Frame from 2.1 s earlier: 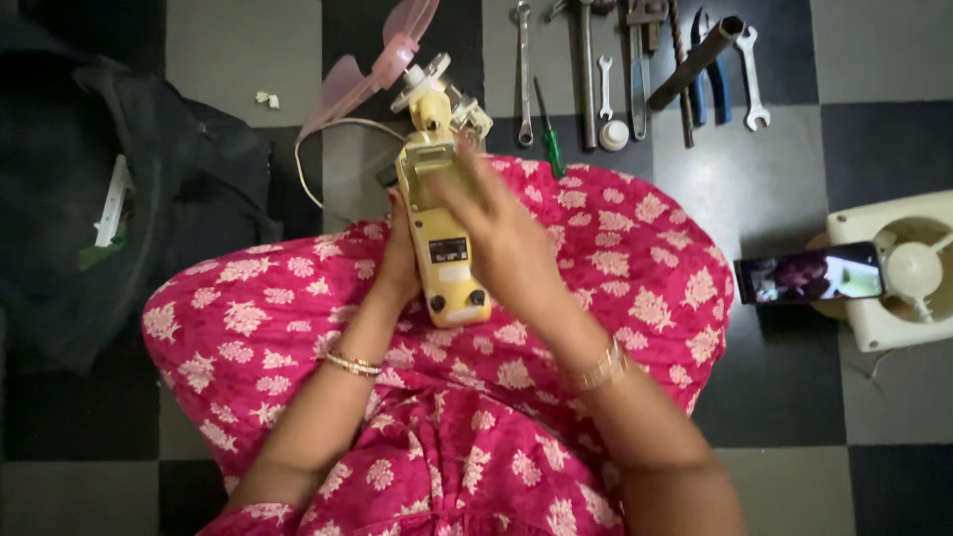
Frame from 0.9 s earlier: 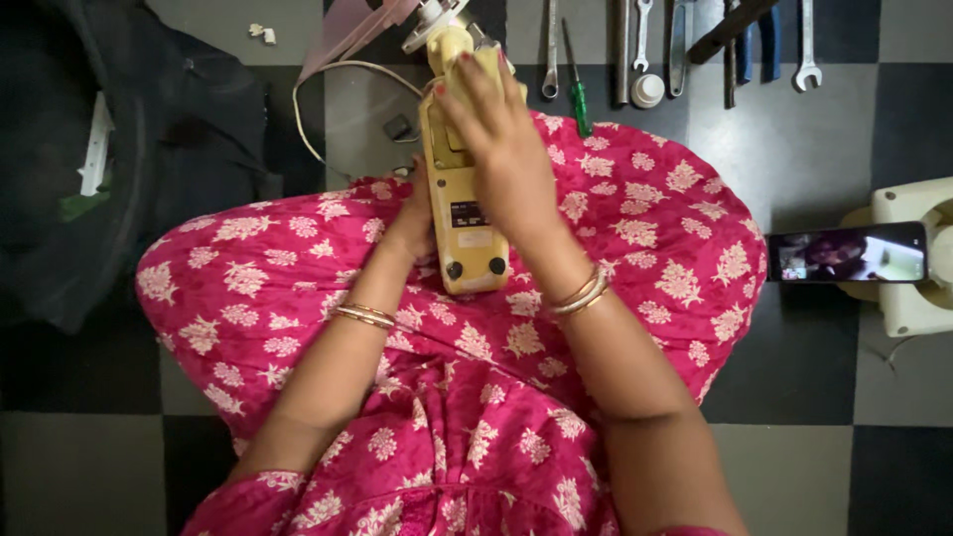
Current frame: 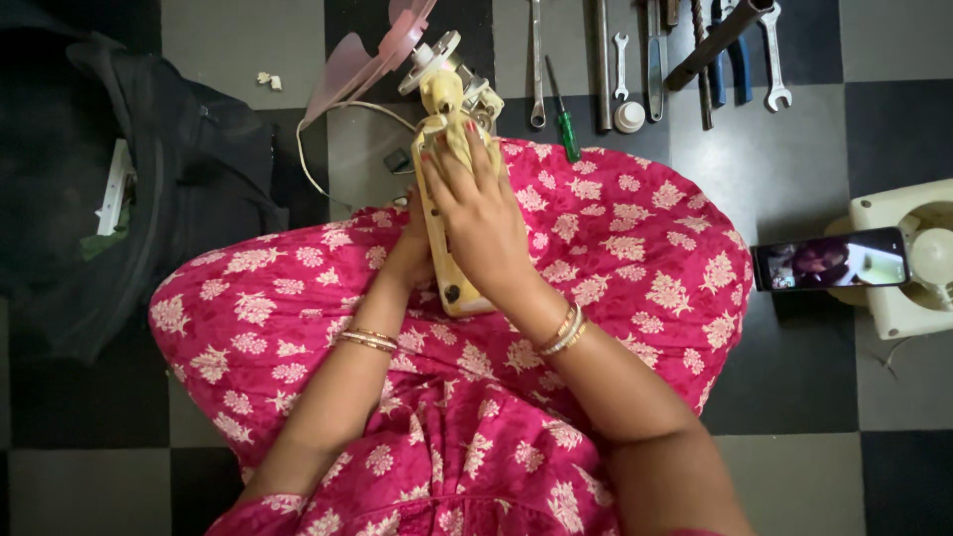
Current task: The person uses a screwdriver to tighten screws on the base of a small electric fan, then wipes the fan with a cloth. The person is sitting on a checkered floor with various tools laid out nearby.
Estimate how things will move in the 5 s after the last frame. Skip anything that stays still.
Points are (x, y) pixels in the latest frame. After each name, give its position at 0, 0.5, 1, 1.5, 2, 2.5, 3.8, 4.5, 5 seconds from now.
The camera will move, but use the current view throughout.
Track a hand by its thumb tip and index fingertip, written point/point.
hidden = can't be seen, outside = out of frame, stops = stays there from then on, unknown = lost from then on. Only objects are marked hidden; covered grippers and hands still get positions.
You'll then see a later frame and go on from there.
yellow fan with pink blades: (454, 171) (466, 168) (459, 165) (461, 171) (451, 172) (448, 171) (435, 182) (436, 176) (465, 179)
pale yellow cloth: (457, 146) (512, 155) (462, 199) (479, 126) (484, 269) (493, 311) (511, 159) (488, 294) (462, 123)
left hand: (405, 185)/(457, 168) (427, 180)/(437, 174) (385, 167)/(415, 179) (420, 189)/(423, 132) (451, 192)/(415, 133) (445, 198)/(407, 129) (431, 205)/(391, 140) (423, 199)/(393, 134) (400, 183)/(468, 178)
right hand: (451, 204)/(428, 156) (511, 219)/(486, 179) (454, 255)/(435, 214) (474, 178)/(446, 135) (478, 320)/(457, 279) (481, 337)/(469, 324) (519, 137)/(519, 114) (484, 272)/(476, 269) (481, 145)/(489, 107)

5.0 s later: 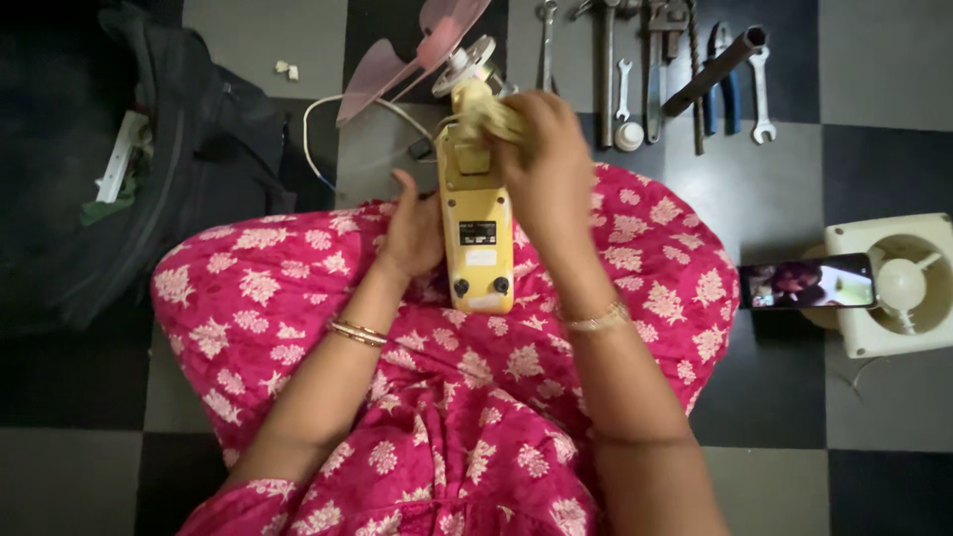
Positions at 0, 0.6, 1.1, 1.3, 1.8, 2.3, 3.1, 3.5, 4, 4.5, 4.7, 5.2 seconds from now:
yellow fan with pink blades: (474, 179) (473, 183) (493, 176) (508, 164) (530, 166) (523, 153) (452, 139) (452, 122) (455, 131) (444, 141) (446, 148) (472, 167)
pale yellow cloth: (485, 119) (446, 133) (448, 166) (473, 103) (517, 287) (543, 311) (491, 260) (607, 259) (510, 271) (579, 182) (470, 109) (505, 263)
left hand: (411, 176)/(476, 179) (421, 152)/(430, 133) (397, 161)/(434, 141) (389, 164)/(460, 158) (404, 163)/(491, 178) (553, 233)/(551, 217) (468, 196)/(489, 191) (470, 181)/(495, 174) (472, 189)/(491, 186) (452, 188)/(483, 185) (415, 187)/(467, 178) (460, 204)/(456, 202)
right hand: (501, 142)/(513, 107) (452, 144)/(442, 127) (418, 210)/(427, 184) (413, 164)/(448, 118) (486, 316)/(498, 305) (545, 349)/(533, 335) (479, 295)/(464, 268) (598, 266)/(600, 245) (510, 311)/(488, 292) (583, 206)/(566, 196) (449, 159)/(437, 119) (499, 297)/(482, 268)

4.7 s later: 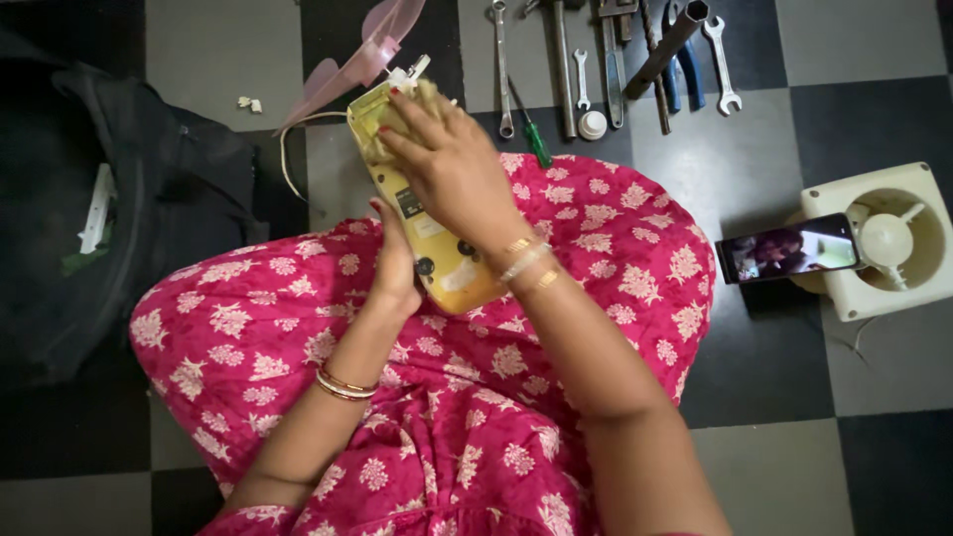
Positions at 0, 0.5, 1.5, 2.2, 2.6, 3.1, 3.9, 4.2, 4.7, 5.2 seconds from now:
yellow fan with pink blades: (402, 156) (436, 172) (435, 177) (450, 171) (436, 175) (470, 169) (439, 180) (441, 175) (457, 178) (387, 172)
pale yellow cloth: (410, 115) (474, 263) (502, 223) (491, 165) (421, 135) (503, 154) (483, 171) (432, 182) (483, 171) (405, 223)
left hand: (376, 200)/(430, 183) (427, 210)/(428, 209) (463, 258)/(390, 174) (472, 253)/(406, 178) (457, 245)/(397, 176) (425, 227)/(416, 206) (452, 226)/(413, 176) (448, 230)/(416, 173) (424, 232)/(401, 172) (374, 173)/(322, 160)
right hand: (397, 166)/(378, 130) (472, 297)/(451, 270) (501, 245)/(484, 220) (476, 207)/(456, 159) (419, 175)/(403, 129) (506, 181)/(480, 162) (474, 207)/(462, 167) (437, 217)/(419, 191) (483, 196)/(470, 178) (421, 245)/(401, 209)

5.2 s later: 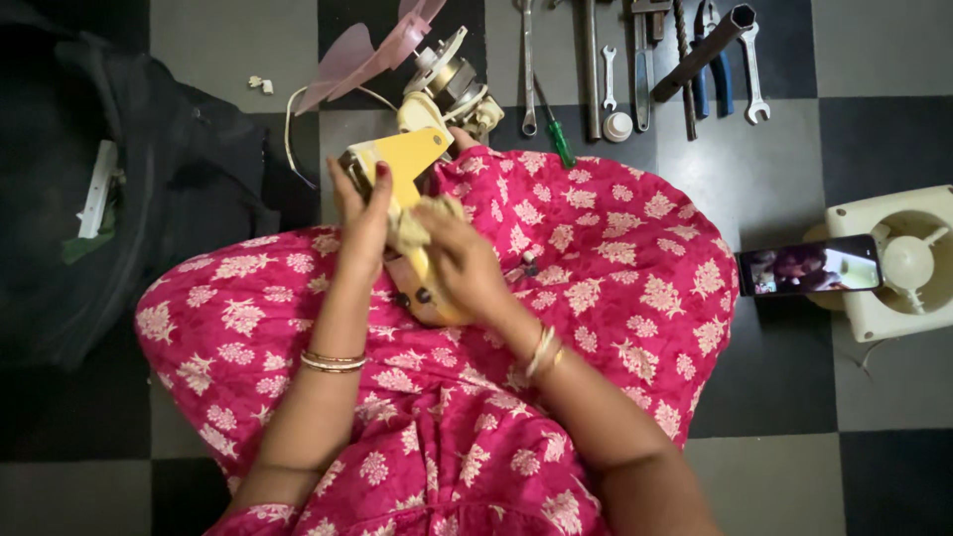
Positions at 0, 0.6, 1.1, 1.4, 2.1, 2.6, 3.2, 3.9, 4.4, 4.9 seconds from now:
pale yellow cloth: (417, 223) (368, 170) (376, 171) (382, 123) (455, 121) (370, 144) (488, 277) (358, 163) (425, 252) (405, 203)
left hand: (386, 169)/(332, 151) (342, 174)/(347, 163) (347, 175)/(344, 167) (380, 180)/(339, 173) (369, 177)/(345, 176) (339, 173)/(354, 170) (379, 169)/(357, 167) (359, 181)/(360, 168) (356, 178)/(364, 171) (351, 170)/(366, 167)
right hand: (431, 246)/(413, 209) (395, 182)/(370, 145) (391, 198)/(376, 171) (397, 131)/(379, 111) (466, 131)/(465, 123) (377, 166)/(364, 150) (510, 319)/(477, 308) (366, 175)/(349, 160) (433, 284)/(415, 258) (501, 251)/(507, 257)

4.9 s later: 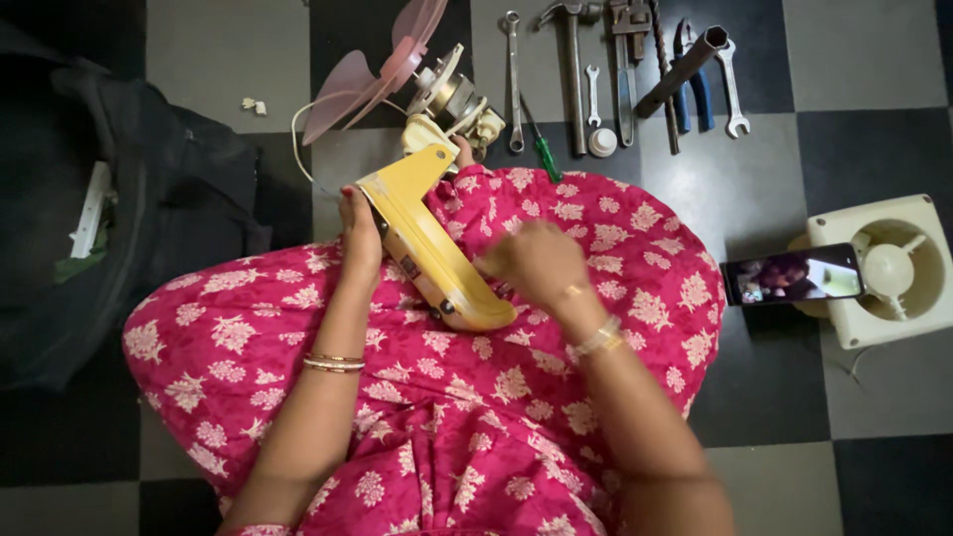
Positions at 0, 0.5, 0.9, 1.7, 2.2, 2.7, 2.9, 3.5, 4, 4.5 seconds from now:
yellow fan with pink blades: (402, 186) (404, 193) (403, 192) (395, 191) (384, 177) (389, 190) (380, 169) (360, 137) (356, 106) (352, 113)
pale yellow cloth: (401, 219) (385, 178) (454, 270) (476, 250) (395, 152) (271, 204) (255, 139) (313, 205) (323, 100) (303, 0)
left hand: (347, 186)/(362, 183) (358, 196)/(363, 188) (384, 183)/(360, 184) (341, 181)/(389, 180) (412, 264)/(330, 163) (345, 189)/(286, 173) (345, 188)/(308, 156) (387, 186)/(337, 164) (386, 153)/(316, 116) (416, 180)/(329, 152)
right hand: (496, 265)/(502, 270) (386, 194)/(373, 172) (432, 296)/(448, 264) (439, 287)/(456, 249) (370, 210)/(382, 158) (273, 241)/(247, 188) (272, 205)/(247, 174) (349, 253)/(316, 233) (320, 161)/(300, 137) (307, 32)/outside

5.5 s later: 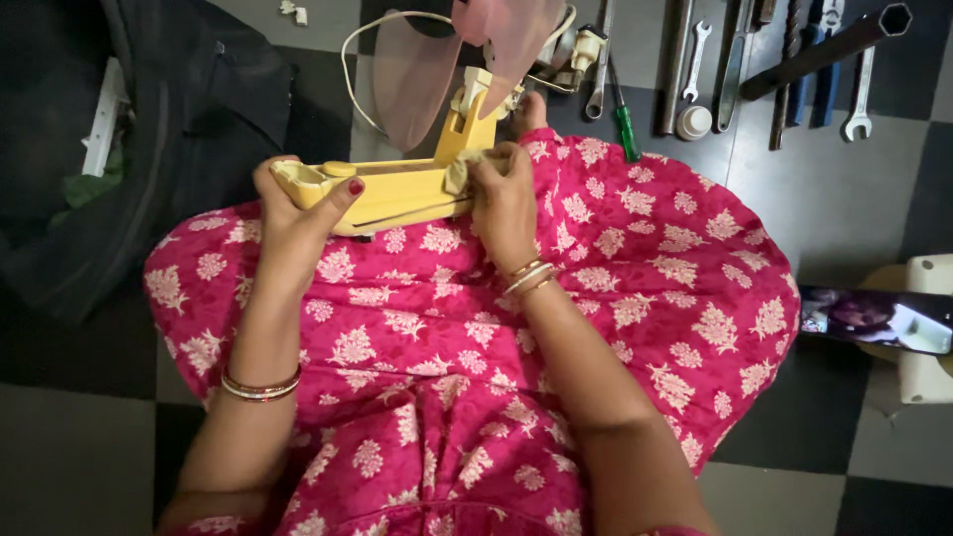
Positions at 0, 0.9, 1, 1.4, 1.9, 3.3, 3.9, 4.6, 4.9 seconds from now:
yellow fan with pink blades: (432, 176) (440, 179) (444, 173) (474, 156) (476, 65) (503, 55) (500, 67) (478, 40) (481, 37)
pale yellow cloth: (463, 173) (465, 171) (491, 110) (510, 114) (524, 16) (515, 259) (511, 257) (485, 182) (485, 181)
left hand: (347, 187)/(300, 162) (361, 195)/(310, 166) (375, 199)/(317, 168) (466, 240)/(377, 200) (484, 128)/(388, 80) (490, 172)/(443, 111) (495, 196)/(491, 177) (460, 171)/(472, 156) (455, 174)/(466, 143)
right hand: (471, 174)/(471, 161) (488, 174)/(476, 162) (497, 138)/(503, 116) (466, 143)/(507, 111) (475, 54)/(522, 12) (524, 287)/(537, 269) (519, 285)/(534, 266) (500, 183)/(504, 151) (495, 178)/(495, 153)

